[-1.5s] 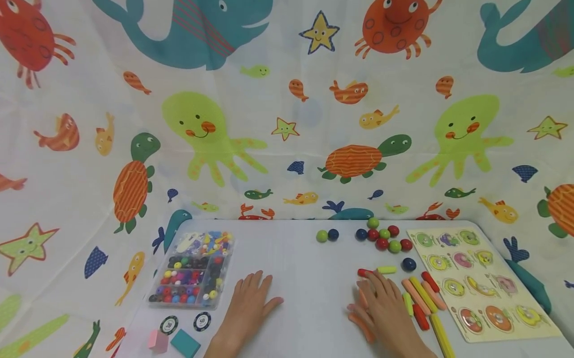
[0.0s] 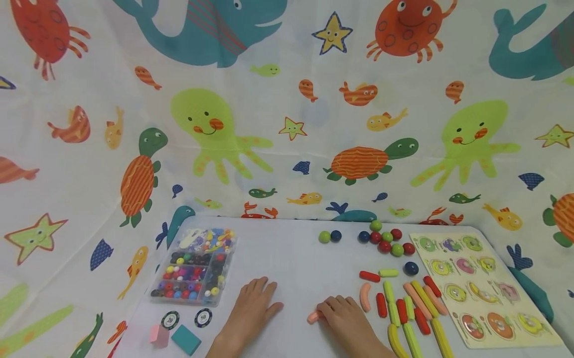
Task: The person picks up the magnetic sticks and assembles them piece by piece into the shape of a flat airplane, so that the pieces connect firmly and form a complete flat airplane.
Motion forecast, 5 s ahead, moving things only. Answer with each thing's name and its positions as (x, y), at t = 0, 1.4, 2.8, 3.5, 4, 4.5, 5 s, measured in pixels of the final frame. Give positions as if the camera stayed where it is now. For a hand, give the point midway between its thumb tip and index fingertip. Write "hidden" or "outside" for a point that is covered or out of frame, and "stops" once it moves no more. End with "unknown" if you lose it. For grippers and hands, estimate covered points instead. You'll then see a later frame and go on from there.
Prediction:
pink curved magnetic stick: (316, 316) (298, 308) (297, 306) (295, 304) (293, 322) (286, 328) (274, 320)
pink curved magnetic stick: (364, 296) (364, 294) (341, 290) (314, 299) (303, 300) (292, 299) (281, 288)
left hand: (274, 298) (297, 311) (296, 311) (294, 309) (296, 310) (289, 304) (274, 298)
right hand: (314, 326) (359, 294) (339, 297) (313, 305) (307, 305) (295, 302) (332, 280)

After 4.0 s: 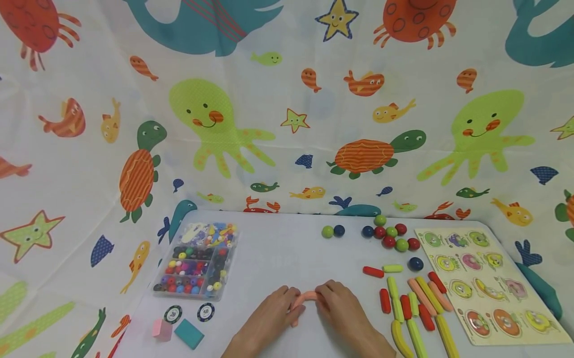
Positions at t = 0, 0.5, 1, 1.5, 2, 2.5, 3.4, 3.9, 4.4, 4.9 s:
pink curved magnetic stick: (295, 318) (288, 323) (276, 316) (273, 312) (271, 312) (272, 312) (274, 311) stops
pink curved magnetic stick: (306, 296) (294, 295) (284, 284) (279, 281) stops
short red magnetic stick: (373, 271) (373, 271) (373, 271) (372, 271) (368, 271) (340, 272) (299, 279) stops
left hand: (298, 306) (291, 300) (277, 294) (270, 291) (270, 289) (272, 286) (273, 287) (273, 287) (276, 307) (277, 317)
right hand: (310, 301) (297, 298) (335, 276) (366, 273) (364, 276) (335, 277) (294, 283) (300, 284) (347, 286) (377, 303)

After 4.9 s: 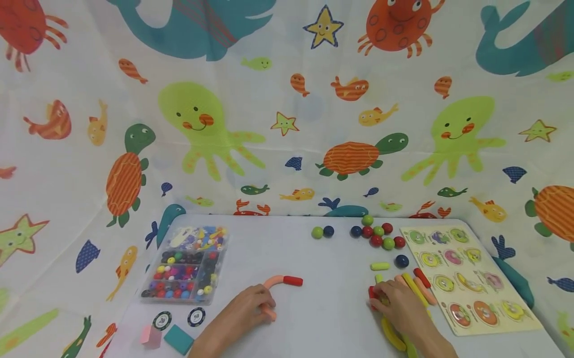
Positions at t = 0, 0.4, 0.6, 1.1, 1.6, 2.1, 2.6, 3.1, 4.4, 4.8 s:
short red magnetic stick: (373, 293) (364, 292) (358, 291) (342, 288) (300, 311) (292, 313) (291, 313) (294, 308) (292, 313) (292, 314)
right hand: (366, 300) (358, 299) (352, 298) (335, 294) (294, 315) (285, 318) (283, 319) (280, 312) (287, 319) (286, 320)

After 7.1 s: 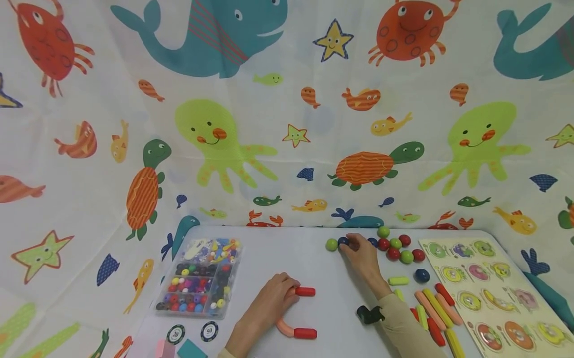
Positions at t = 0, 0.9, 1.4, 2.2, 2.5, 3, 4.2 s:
dark blue magnetic ball: (343, 243) (331, 272) (320, 289) stops
left hand: (295, 295) (295, 294) (294, 293) (292, 293) (294, 300) (301, 317) (303, 340)
right hand: (340, 241) (326, 273) (314, 289) (313, 289) (324, 268) (332, 242) (327, 244)

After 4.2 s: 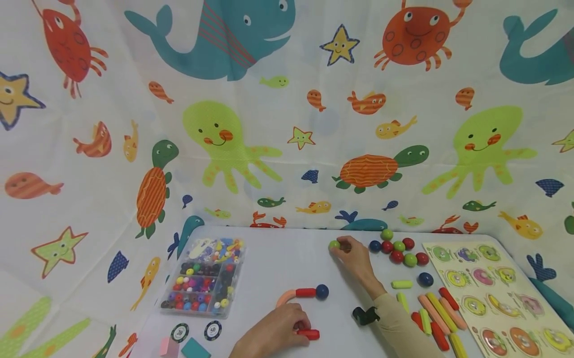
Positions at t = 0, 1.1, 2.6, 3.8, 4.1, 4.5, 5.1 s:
pink curved magnetic stick: (285, 296) (285, 296) (285, 296) (273, 288) hidden hidden hidden
short red magnetic stick: (306, 292) (306, 292) (306, 292) (290, 288) stops
short red magnetic stick: (309, 334) (309, 331) (308, 329) (289, 327) stops
dark blue magnetic ball: (322, 291) (322, 291) (322, 291) (306, 287) stops
green magnetic ball: (335, 246) (339, 287) (324, 327) (306, 326) stops
left hand: (306, 341) (305, 338) (304, 333) (288, 317) (287, 312) (286, 304) (283, 298)
right hand: (331, 246) (333, 288) (316, 329) (301, 325) (306, 324) (319, 318) (376, 275)

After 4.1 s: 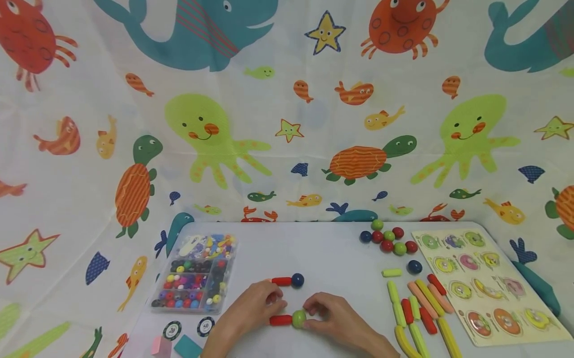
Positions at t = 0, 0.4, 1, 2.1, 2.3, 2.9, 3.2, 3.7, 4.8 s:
short lime green magnetic stick: (392, 272) (392, 272) (392, 272) (387, 269) (383, 262) (343, 253) (319, 250) (300, 256) (298, 268)
left hand: (280, 306) (278, 298) (275, 293) (277, 288) (278, 286) (280, 282) (284, 282) (284, 283) (285, 288)
right hand: (298, 317) (311, 311) (366, 266) (380, 270) (376, 263) (337, 254) (314, 253) (297, 257) (294, 267)

